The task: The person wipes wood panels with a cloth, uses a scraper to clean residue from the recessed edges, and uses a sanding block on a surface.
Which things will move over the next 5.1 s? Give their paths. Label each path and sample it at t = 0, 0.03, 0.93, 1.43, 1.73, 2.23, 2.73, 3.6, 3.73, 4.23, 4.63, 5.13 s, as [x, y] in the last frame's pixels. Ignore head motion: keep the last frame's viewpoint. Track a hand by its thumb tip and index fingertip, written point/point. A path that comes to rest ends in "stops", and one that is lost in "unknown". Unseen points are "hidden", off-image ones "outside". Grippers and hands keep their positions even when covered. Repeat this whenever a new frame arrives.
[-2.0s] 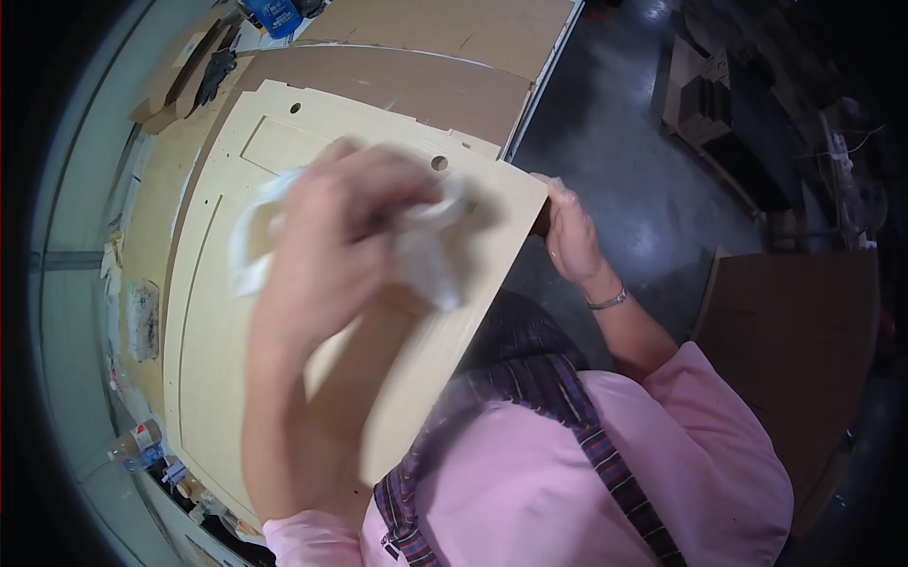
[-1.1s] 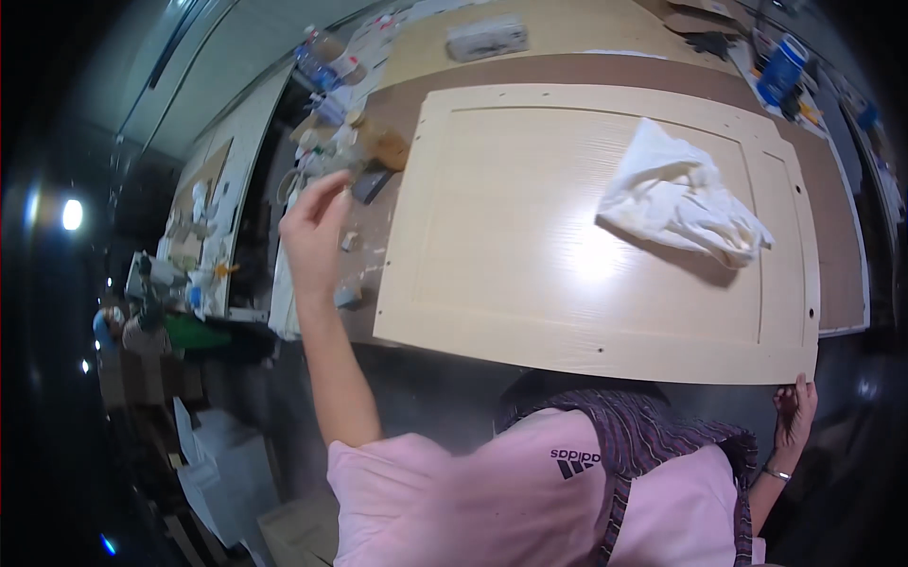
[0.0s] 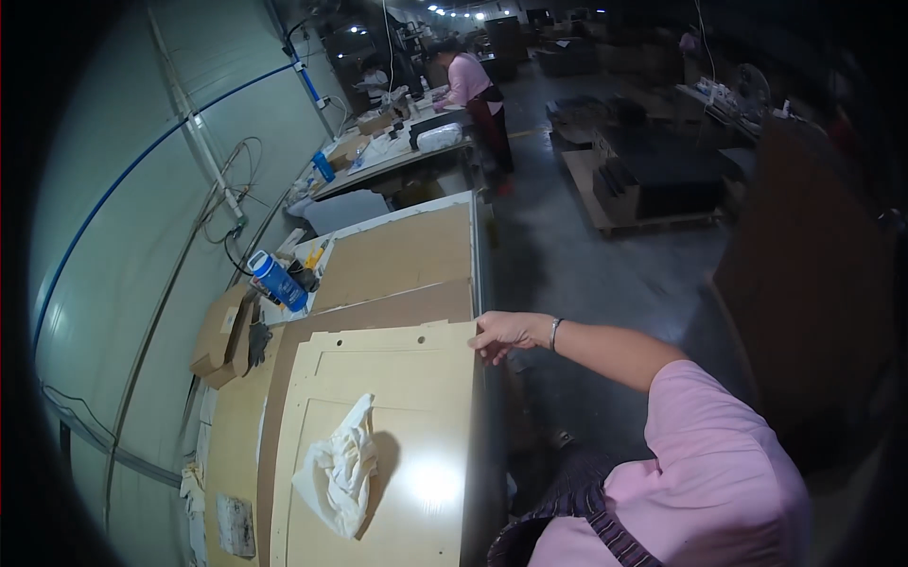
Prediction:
light wood cabinet panel: [380, 475] [379, 476] [377, 417] [375, 445] [377, 468] [391, 452] [395, 435] stops
thin metal scraper blade: hidden hidden hidden [407, 480] [444, 531] [460, 537] [470, 452] [485, 313] [466, 352] [464, 317] [457, 412] [469, 387]
left hand: outside outside [430, 560]/[425, 555] [412, 479]/[398, 475] [452, 531]/[440, 524] [465, 536]/[467, 541] [484, 360]/[464, 348] [476, 352]/[465, 339] [471, 367]/[461, 353] [468, 331]/[461, 325] [469, 417]/[452, 410] [482, 387]/[470, 380]
right hand: [467, 345]/[473, 350] [466, 346]/[472, 351] [470, 369]/[470, 373] [483, 353]/[474, 356] [434, 300]/[442, 293] [338, 404]/[324, 398] [336, 392]/[330, 394] stops

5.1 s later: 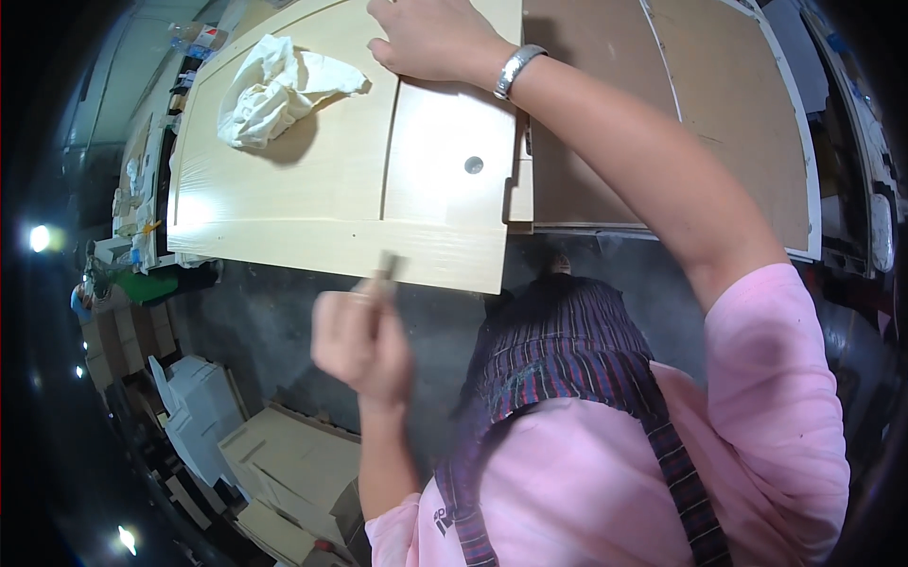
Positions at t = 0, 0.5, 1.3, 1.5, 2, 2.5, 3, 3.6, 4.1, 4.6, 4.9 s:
light wood cabinet panel: [333, 153] [332, 155] [326, 146] [323, 149] [325, 144] [327, 144] [326, 143] [319, 151] [273, 151] [258, 156] [255, 160]
thin metal scraper blade: [386, 272] [471, 290] [308, 212] [330, 225] [471, 265] [373, 215] [377, 214] [381, 213] [320, 217] [262, 223] [197, 232]
left hand: [390, 291]/[392, 277] [453, 300]/[456, 301] [297, 231]/[298, 229] [317, 240]/[321, 245] [446, 269]/[460, 262] [362, 226]/[367, 231] [479, 268]/[481, 266] [373, 233]/[368, 223] [309, 227]/[307, 231] [255, 231]/[254, 249] [197, 235]/[201, 244]
right hand: [394, 32]/[398, 23] [390, 36]/[395, 27] [397, 41]/[401, 13] [390, 43]/[397, 15] [391, 42]/[399, 18] [387, 46]/[394, 22] [390, 43]/[398, 18] [396, 36]/[404, 15] [422, 32]/[428, 13] stops

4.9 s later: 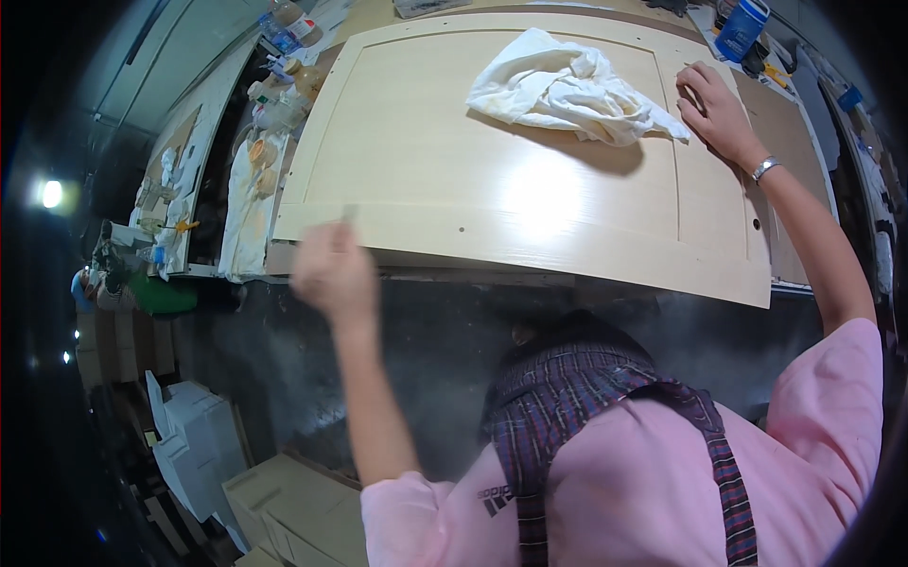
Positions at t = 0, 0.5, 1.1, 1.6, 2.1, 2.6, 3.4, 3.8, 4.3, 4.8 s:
white cloth: [565, 89] [565, 89] [565, 89] [565, 89] [380, 140] [724, 201] [674, 68] [688, 41] [704, 237] [628, 259]
light wood cabinet panel: [525, 147] [524, 148] [524, 149] [514, 148] [444, 131] [510, 134] [580, 130] [605, 131] [616, 126] [605, 129]
thin metal scraper blade: [348, 218] [564, 208] [447, 176] [315, 202] [316, 146] hidden hidden hidden hidden hidden
left hand: [347, 221]/[348, 237] [563, 214]/[561, 223] [436, 192]/[434, 191] [309, 209]/[308, 204] [318, 154]/[321, 125] [345, 185]/[353, 139] [645, 88]/[670, 80] [671, 63]/[684, 66] [725, 178]/[722, 192] [613, 191]/[623, 201]
right hand: [686, 100]/[687, 87] [681, 99]/[682, 85] [687, 101]/[689, 88] [706, 95]/[708, 71] [362, 257]/[341, 192] [759, 217]/[753, 208] [731, 227]/[766, 215] [726, 229]/[766, 219] [738, 243]/[768, 223] [740, 236]/[769, 225]

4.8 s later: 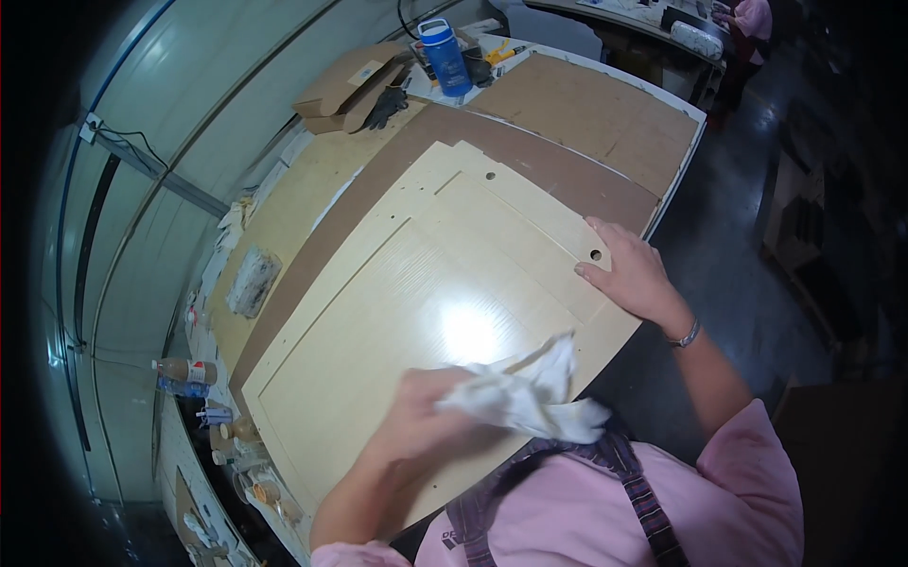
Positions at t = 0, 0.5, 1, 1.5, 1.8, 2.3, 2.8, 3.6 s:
white cloth: [532, 395] [309, 403] [309, 403] [309, 403] [307, 387] [265, 472] hidden hidden
light wood cabinet panel: [433, 326] [424, 358] [438, 333] [441, 344] [434, 349] [422, 356] [357, 346] [392, 306]
thin metal scraper blade: hidden hidden [359, 491] [284, 500] [282, 499] [279, 497] [242, 480] [195, 457]
left hand: [470, 403]/[485, 390] [254, 517]/[251, 511] [360, 497]/[354, 495] [290, 504]/[296, 504] [325, 451]/[319, 448] [288, 504]/[289, 506] [257, 491]/[254, 493] [206, 459]/[205, 452]
right hand: [586, 266]/[595, 222] [592, 224]/[586, 215] [599, 187]/[589, 184] [590, 192]/[585, 189] [562, 186]/[578, 199] [571, 169]/[582, 185] [589, 154]/[597, 177] [581, 158]/[599, 196]

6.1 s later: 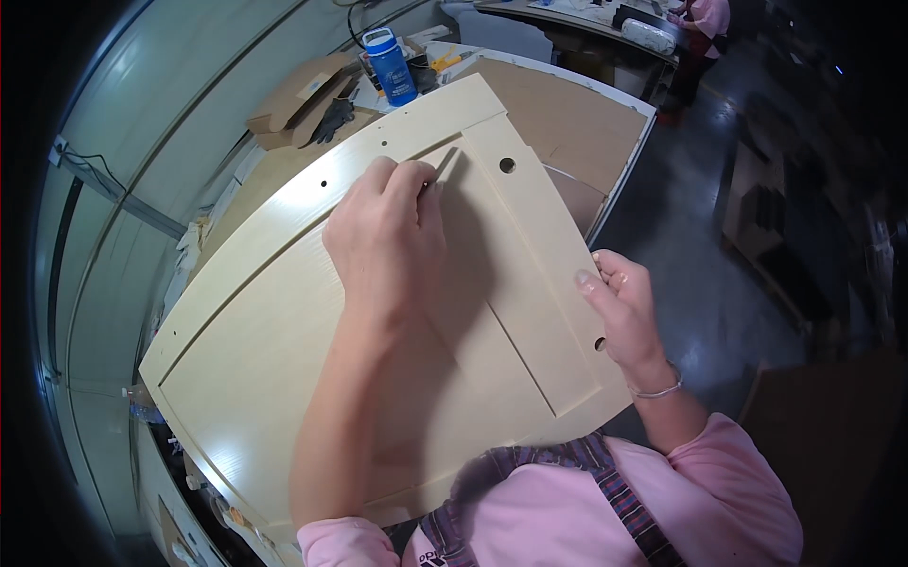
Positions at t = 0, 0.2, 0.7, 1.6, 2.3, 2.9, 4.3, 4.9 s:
light wood cabinet panel: [397, 326] [410, 321] [396, 317] [288, 227] [276, 265] [282, 312] [311, 316] [283, 330]
thin metal scraper blade: [444, 166] [448, 213] [458, 310] hidden hidden [402, 380] hidden [432, 372]
left hand: [428, 192]/[429, 184] [459, 214]/[461, 206] [412, 333]/[415, 318] [201, 550]/[182, 528] [196, 523]/[184, 517] [377, 401]/[387, 393] [453, 335]/[457, 338] [426, 383]/[430, 379]
right hand: [573, 274]/[600, 293] [580, 281]/[604, 301] [574, 283]/[587, 295] [538, 138]/[530, 187] [518, 109]/[513, 150] [503, 106]/[536, 153] [473, 114]/[489, 144] [488, 107]/[494, 140]

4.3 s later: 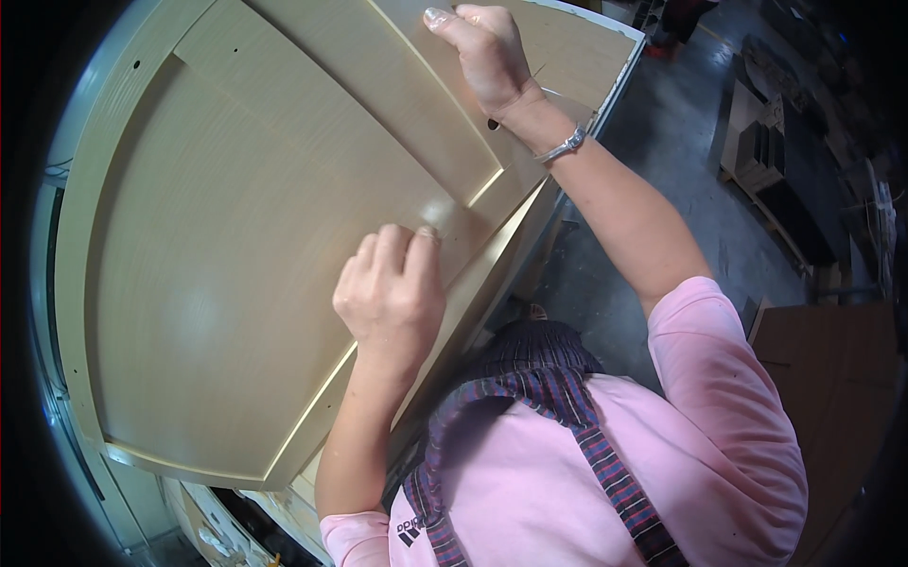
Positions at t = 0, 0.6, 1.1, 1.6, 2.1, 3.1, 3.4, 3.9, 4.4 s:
light wood cabinet panel: [277, 241] [257, 267] [296, 278] [304, 277] [295, 240] [292, 214] stops
thin metal scraper blade: hidden [407, 288] [314, 420] [273, 488] [220, 467] [204, 448] [191, 445] [210, 452] [192, 443]
left hand: [427, 243]/[430, 245] [402, 301]/[405, 295] [281, 454]/[274, 445] [278, 499]/[270, 495] [233, 475]/[228, 477] [217, 450]/[217, 457] [209, 450]/[209, 456] [220, 452]/[222, 461] [211, 446]/[211, 455]
right hand: [429, 15]/[452, 45] [447, 11]/[458, 43] outside outside outside/[499, 3] outside/[492, 3] stops

